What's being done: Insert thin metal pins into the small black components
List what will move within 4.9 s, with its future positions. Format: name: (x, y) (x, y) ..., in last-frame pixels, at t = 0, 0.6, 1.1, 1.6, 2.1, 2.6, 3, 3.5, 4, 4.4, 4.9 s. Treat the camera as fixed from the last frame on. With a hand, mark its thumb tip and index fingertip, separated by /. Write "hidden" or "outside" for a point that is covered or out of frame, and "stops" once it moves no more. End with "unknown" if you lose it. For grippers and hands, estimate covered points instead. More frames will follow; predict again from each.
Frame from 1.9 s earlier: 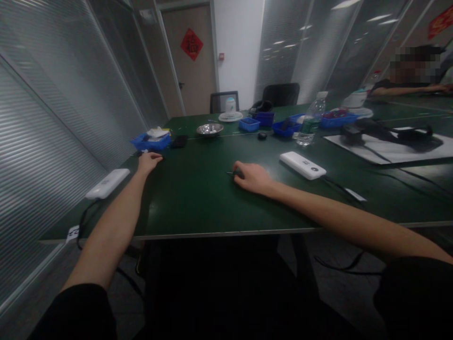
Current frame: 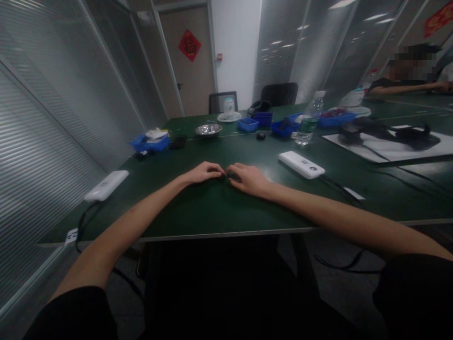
small black component: (223, 177) (226, 177) (231, 179) (190, 158) (164, 159) (158, 159) (159, 159) (159, 159) (159, 159) (158, 158) (192, 164)
left hand: (222, 175)/(225, 175) (223, 180)/(230, 162) (228, 181)/(233, 178) (191, 162)/(192, 160) (165, 161)/(163, 159) (160, 163)/(159, 157) (158, 163)/(159, 156) (159, 160)/(161, 156) (159, 160)/(160, 157) (159, 160)/(157, 158) (193, 164)/(193, 164)
right hand: (232, 181)/(228, 174) (233, 174)/(232, 168) (236, 171)/(237, 168) (235, 173)/(236, 168) (235, 174)/(235, 169) stops

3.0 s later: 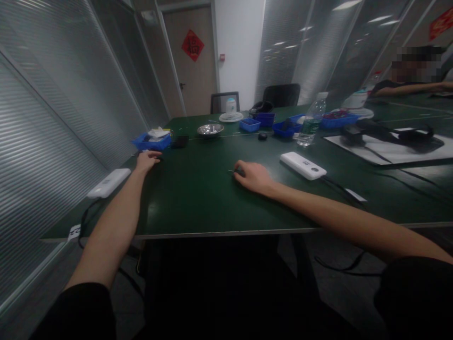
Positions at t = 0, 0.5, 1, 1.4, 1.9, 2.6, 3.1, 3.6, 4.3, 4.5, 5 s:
small black component: (161, 158) (161, 158) (161, 158) (159, 157) (194, 164) (220, 173) (226, 174) (225, 174) (224, 172) (209, 165) (161, 158)
left hand: (160, 162)/(161, 154) (161, 159)/(162, 155) (161, 159)/(162, 156) (160, 159)/(158, 157) (195, 164)/(195, 163) (218, 173)/(223, 171) (223, 176)/(228, 174) (223, 177)/(229, 165) (221, 173)/(225, 172) (208, 166)/(211, 164) (162, 161)/(163, 154)

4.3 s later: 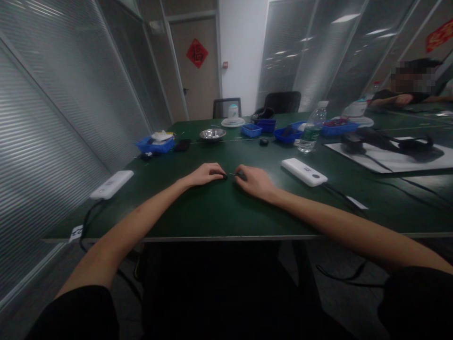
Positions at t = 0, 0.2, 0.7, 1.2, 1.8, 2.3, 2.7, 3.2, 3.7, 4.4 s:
small black component: (225, 177) (211, 169) (163, 161) (161, 161) (161, 161) (194, 164) (223, 176) (223, 177) (228, 179) (228, 180)
left hand: (223, 178)/(226, 177) (210, 170)/(212, 168) (165, 164)/(165, 157) (161, 161)/(164, 158) (162, 162)/(161, 161) (194, 166)/(197, 163) (222, 178)/(224, 174) (222, 178)/(225, 175) (227, 183)/(233, 170) (227, 181)/(231, 177)

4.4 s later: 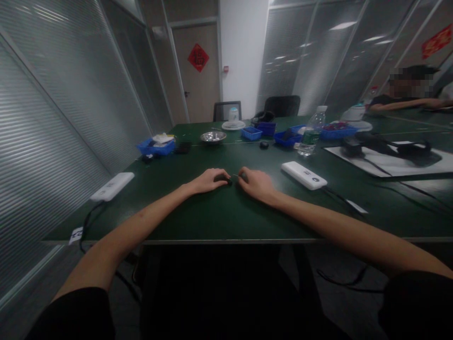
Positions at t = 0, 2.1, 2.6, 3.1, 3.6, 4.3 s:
small black component: (229, 182) hidden (181, 164) (227, 180) (226, 179) (229, 183)

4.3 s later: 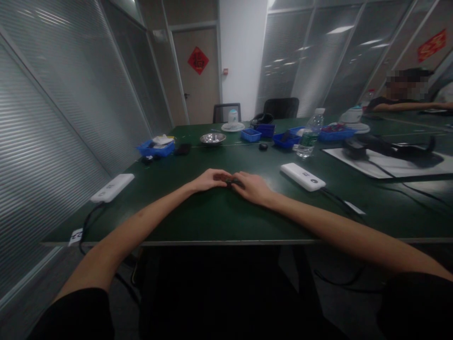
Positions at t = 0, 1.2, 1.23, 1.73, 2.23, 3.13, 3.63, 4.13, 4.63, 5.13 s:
small black component: (229, 184) (208, 168) (204, 167) (160, 164) (159, 165) (158, 166) (159, 165) (159, 166) (210, 173) (224, 180)
left hand: (227, 187)/(233, 178) (207, 171)/(209, 168) (203, 170)/(205, 167) (160, 166)/(161, 163) (157, 167)/(159, 163) (160, 165)/(158, 164) (161, 167)/(159, 165) (164, 167)/(160, 166) (208, 175)/(211, 172) (222, 180)/(226, 178)
right hand: (234, 186)/(231, 180) (240, 181)/(241, 178) (240, 181)/(241, 178) (240, 181)/(240, 178) (240, 181)/(240, 179) (240, 181)/(240, 178) (240, 181)/(240, 178) (239, 181)/(240, 178) (236, 185)/(235, 179) (235, 185)/(234, 180)

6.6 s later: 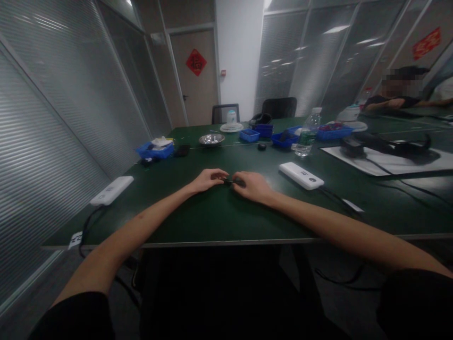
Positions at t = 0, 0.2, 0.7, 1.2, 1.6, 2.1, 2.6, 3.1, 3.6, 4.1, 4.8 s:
small black component: (226, 182) (227, 182) (226, 183) (229, 184) (226, 181) (227, 182) (225, 179) (216, 174) (172, 166) (161, 166) (161, 166)
left hand: (225, 184)/(229, 176) (225, 185)/(230, 177) (224, 184)/(229, 173) (226, 186)/(230, 176) (224, 183)/(228, 173) (226, 187)/(231, 171) (222, 182)/(226, 179) (214, 176)/(218, 173) (169, 167)/(173, 164) (159, 168)/(161, 165) (160, 167)/(160, 164)

